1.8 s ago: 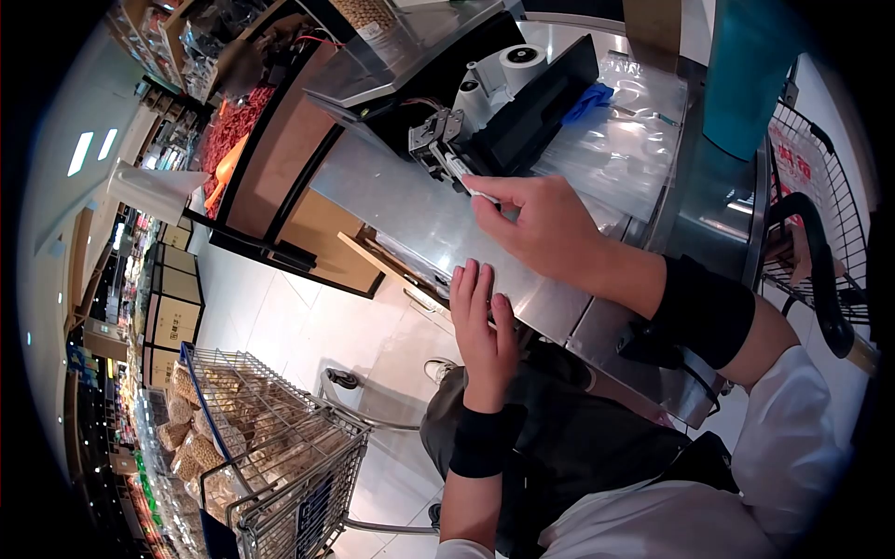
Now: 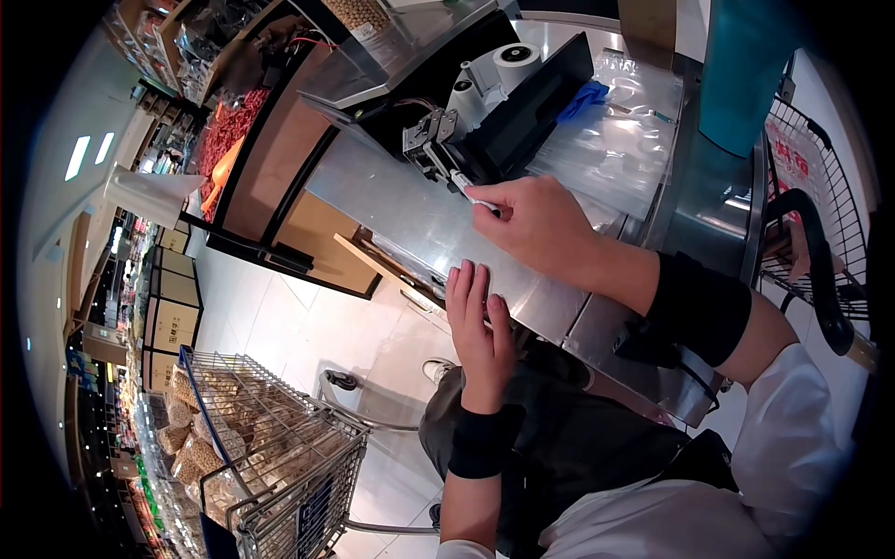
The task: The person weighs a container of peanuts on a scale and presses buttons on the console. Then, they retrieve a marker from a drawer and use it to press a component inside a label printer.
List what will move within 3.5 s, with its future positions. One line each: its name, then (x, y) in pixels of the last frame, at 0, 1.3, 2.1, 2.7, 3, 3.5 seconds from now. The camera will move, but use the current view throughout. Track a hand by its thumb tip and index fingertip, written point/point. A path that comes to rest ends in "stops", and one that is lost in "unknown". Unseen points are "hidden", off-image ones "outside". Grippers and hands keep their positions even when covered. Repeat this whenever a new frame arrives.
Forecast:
white marker pen: (474, 194) (473, 197) (471, 195) (453, 167) (469, 194) (473, 191)
right hand: (485, 206)/(476, 194) (484, 209)/(475, 195) (482, 209)/(472, 191) (473, 197)/(462, 170) (475, 201)/(470, 190) (475, 201)/(475, 182)

